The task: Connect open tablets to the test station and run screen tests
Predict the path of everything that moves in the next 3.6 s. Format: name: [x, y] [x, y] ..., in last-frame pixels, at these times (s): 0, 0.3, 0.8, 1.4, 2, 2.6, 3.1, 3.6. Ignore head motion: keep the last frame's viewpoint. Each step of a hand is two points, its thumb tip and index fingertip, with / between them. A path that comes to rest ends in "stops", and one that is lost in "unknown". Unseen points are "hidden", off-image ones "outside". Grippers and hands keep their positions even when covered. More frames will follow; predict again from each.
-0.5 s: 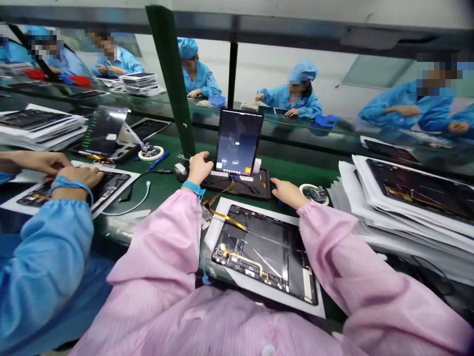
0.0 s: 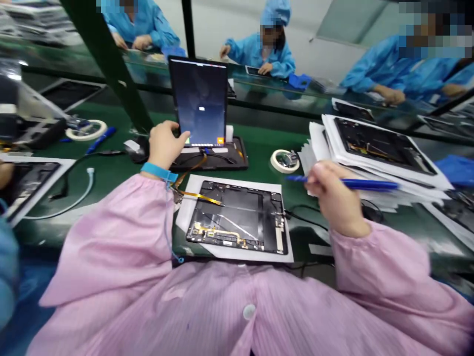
open tablet with white paper sheet: [238, 218] [238, 218] [238, 218] [238, 218] [239, 220] [296, 137] [268, 123] [268, 123]
blue pen: [345, 183] [317, 206] [308, 211] [257, 167] stops
left hand: [193, 136]/[187, 131] [231, 204]/[224, 199] [223, 205]/[217, 208] [221, 203]/[221, 207] [222, 162]/[219, 167] [205, 141]/[207, 143] [226, 172]/[229, 169] [258, 185]/[261, 184]
right hand: [309, 168]/[306, 176] [288, 201]/[291, 205] [284, 204]/[289, 210] [267, 149]/[263, 138] [250, 189]/[256, 186] [313, 120]/[306, 129] [307, 79]/[316, 74] [384, 156]/[378, 152]

